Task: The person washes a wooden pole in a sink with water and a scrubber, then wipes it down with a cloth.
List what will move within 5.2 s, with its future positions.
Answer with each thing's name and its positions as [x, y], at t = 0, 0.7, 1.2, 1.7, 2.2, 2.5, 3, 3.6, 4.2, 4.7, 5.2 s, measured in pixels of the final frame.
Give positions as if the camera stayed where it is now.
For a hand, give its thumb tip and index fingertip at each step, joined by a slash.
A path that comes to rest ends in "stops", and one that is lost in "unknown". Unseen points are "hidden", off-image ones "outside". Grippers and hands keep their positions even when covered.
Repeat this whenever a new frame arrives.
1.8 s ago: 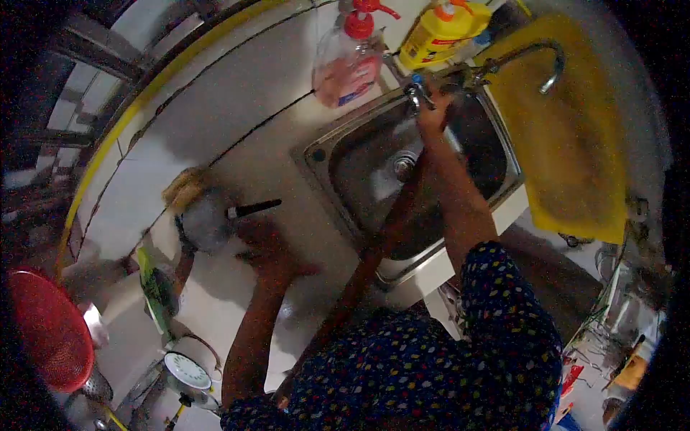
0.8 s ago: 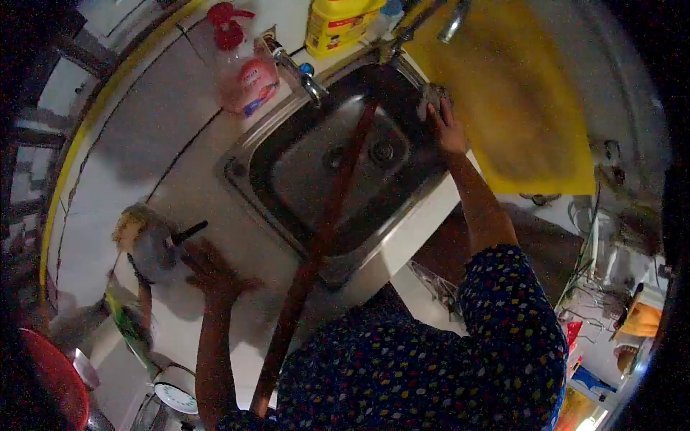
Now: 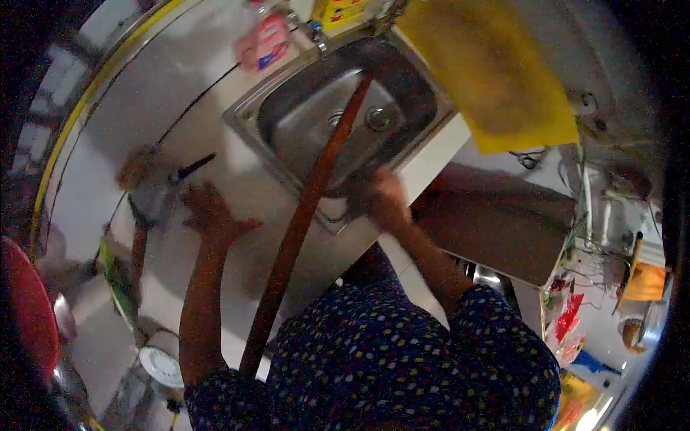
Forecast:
gray cloth: [364, 194] [302, 197] [333, 191] [332, 97] [321, 104] [318, 105] [325, 112] [322, 105] [327, 102] [320, 104] [301, 121]
left hand: [261, 221]/[207, 173] [247, 212]/[208, 179] [293, 209]/[290, 201] [331, 44]/[338, 23] [308, 88]/[306, 80] [309, 102]/[310, 98] [314, 101]/[316, 99] [317, 96]/[321, 95] [330, 99]/[334, 99] [318, 105]/[326, 105] [292, 112]/[289, 110]
right hand: [369, 198]/[367, 189] [298, 201]/[307, 185] [341, 197]/[334, 182] [330, 93]/[323, 92] [316, 99]/[310, 101] [324, 95]/[318, 99] [328, 120]/[325, 106] [321, 99]/[325, 104] [325, 91]/[322, 95] [319, 95]/[314, 100] [337, 80]/[332, 76]

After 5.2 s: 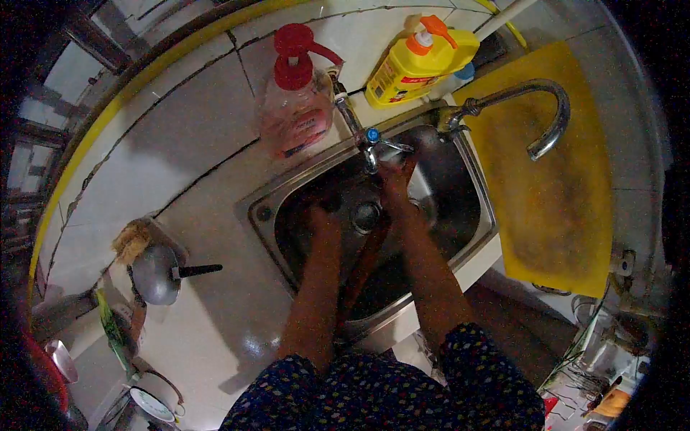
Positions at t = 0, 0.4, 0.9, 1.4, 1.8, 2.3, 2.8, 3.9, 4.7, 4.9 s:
gray cloth: [327, 203] [347, 196] [361, 194] [359, 188] [354, 177] [361, 242] [373, 226] [372, 227] [418, 344] [429, 330]
chrome tap lever with blue cap: [386, 141] [386, 141] [386, 141] [386, 141] [388, 142] [371, 138] stops
left hand: [319, 191]/[316, 185] [337, 183]/[337, 177] [367, 192]/[365, 191] [349, 175]/[345, 172] [364, 178]/[362, 176] [372, 247]/[365, 243] [382, 223]/[387, 203] [367, 234]/[363, 221] [429, 357]/[439, 337] [313, 389]/[314, 359]
right hand: [377, 166]/[373, 157] [354, 181]/[351, 174] [349, 184]/[348, 182] [360, 176]/[366, 168] [397, 158]/[402, 141] [369, 205]/[364, 210] [367, 242]/[361, 224] [380, 240]/[376, 219] [400, 349]/[419, 315] [438, 333]/[443, 306]

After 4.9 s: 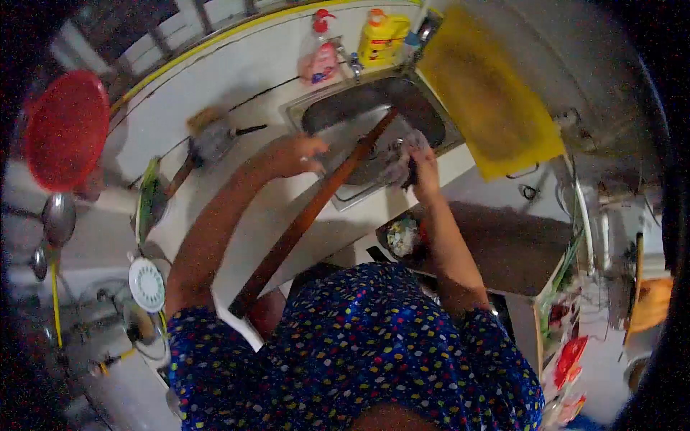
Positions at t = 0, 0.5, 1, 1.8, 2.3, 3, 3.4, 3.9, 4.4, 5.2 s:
long wooden pole: [309, 213] [308, 213] [321, 133] [373, 59] [396, 26] [539, 189] [493, 234] [474, 240] [466, 250] [471, 247]
gray cloth: [405, 157] [405, 193] [359, 156] [398, 81] [414, 54] [495, 195] [511, 248] [479, 263] [513, 247] [481, 288]
left hand: [318, 170]/[321, 150] [250, 289]/[257, 275] [289, 181]/[273, 128] [405, 32]/[358, 17] [454, 2]/outside [580, 248]/[596, 208] [509, 215]/[515, 228] [482, 260]/[466, 257] [524, 222]/[518, 237] [492, 296]/[505, 283]
right hand: [410, 149]/[411, 138] [414, 179]/[409, 173] [352, 152]/[360, 116] [358, 88]/[384, 61] [365, 52]/[406, 20] [536, 178]/[551, 167] [514, 255]/[528, 253] [530, 327]/[532, 291] [518, 339]/[521, 313] [526, 330]/[523, 300]

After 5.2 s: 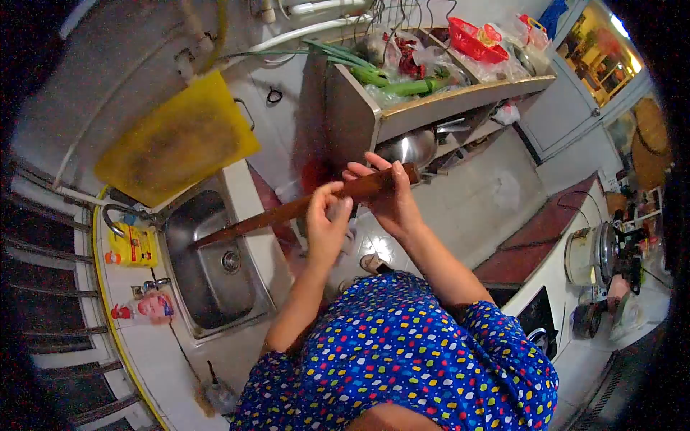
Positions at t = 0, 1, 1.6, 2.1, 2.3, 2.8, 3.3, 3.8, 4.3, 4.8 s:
long wooden pole: [304, 207] [303, 216] [302, 228] [352, 223] [383, 215] [512, 177] [558, 145] [582, 107] [561, 81] [549, 34]
gray cloth: [339, 219] [384, 215] [362, 215] [279, 239] [282, 243] [409, 207] [459, 186] [476, 129] [422, 26] outside
left hand: [351, 202]/[339, 183] [397, 236]/[387, 182] [359, 223]/[355, 202] [286, 248]/[277, 231] [290, 249]/[282, 232] [412, 219]/[408, 194] [457, 206]/[457, 172] [479, 146]/[473, 115] [428, 23]/[406, 18] outside
right hand: [400, 159]/[366, 154] [391, 183]/[402, 161] [411, 191]/[407, 196] [539, 159]/[529, 169] [568, 150]/[559, 154] [496, 163]/[489, 154] [568, 123]/[562, 128] [598, 93]/[595, 98] [609, 80]/[608, 82] [585, 78]/[584, 81]

